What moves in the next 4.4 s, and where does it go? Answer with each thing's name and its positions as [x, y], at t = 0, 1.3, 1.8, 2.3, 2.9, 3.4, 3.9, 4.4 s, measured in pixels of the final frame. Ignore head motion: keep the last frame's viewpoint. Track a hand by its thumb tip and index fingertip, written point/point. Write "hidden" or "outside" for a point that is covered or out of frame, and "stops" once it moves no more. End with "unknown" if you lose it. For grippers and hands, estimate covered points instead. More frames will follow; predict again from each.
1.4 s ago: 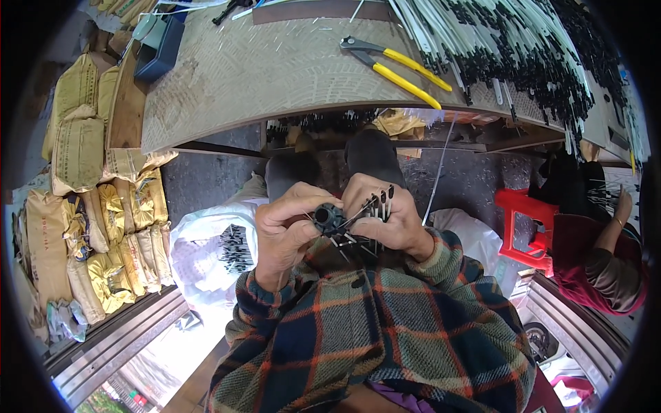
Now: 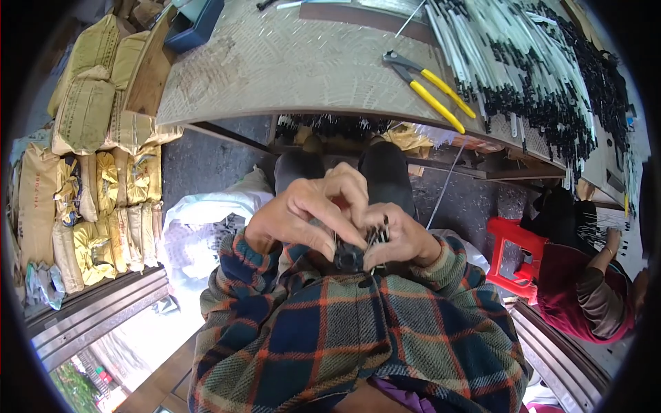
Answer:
black umbrella runner with ribs and wire: [353, 255] [321, 195] [318, 194] [325, 197] [321, 202] [310, 199] [308, 201] [317, 209]
left hand: [325, 262]/[355, 239] [320, 203]/[309, 178] [313, 200]/[308, 179] [322, 205]/[315, 183] [323, 209]/[315, 183] [304, 201]/[299, 180] [304, 204]/[304, 183] [323, 212]/[312, 188]
right hand: [362, 270]/[364, 251] [334, 216]/[345, 204] [336, 206]/[343, 198] [340, 214]/[340, 190] [333, 225]/[327, 193] [333, 219]/[333, 197] [339, 210]/[330, 191] [349, 222]/[341, 201]

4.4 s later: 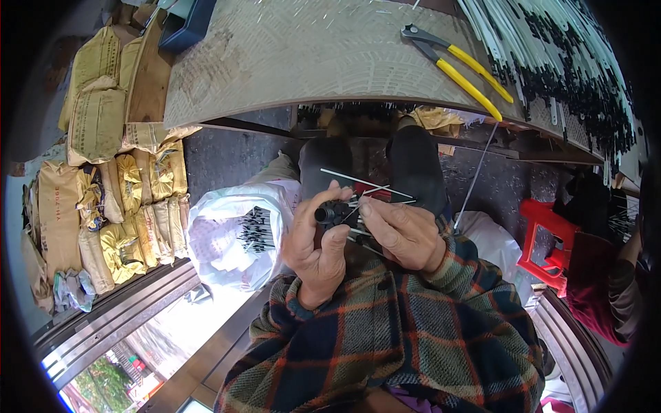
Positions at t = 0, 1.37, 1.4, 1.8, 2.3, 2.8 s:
black umbrella runner with ribs and wire: [338, 214] [368, 218] [368, 218] [367, 217] [367, 213] [338, 208]
left hand: [345, 219]/[331, 190] [381, 218]/[370, 196] [381, 218]/[371, 195] [376, 217]/[371, 193] [378, 216]/[373, 190] [333, 225]/[342, 182]
right hand: [375, 225]/[365, 205] [400, 219]/[402, 207] [402, 219]/[403, 207] [398, 217]/[400, 207] [399, 214]/[400, 204] [370, 212]/[370, 202]

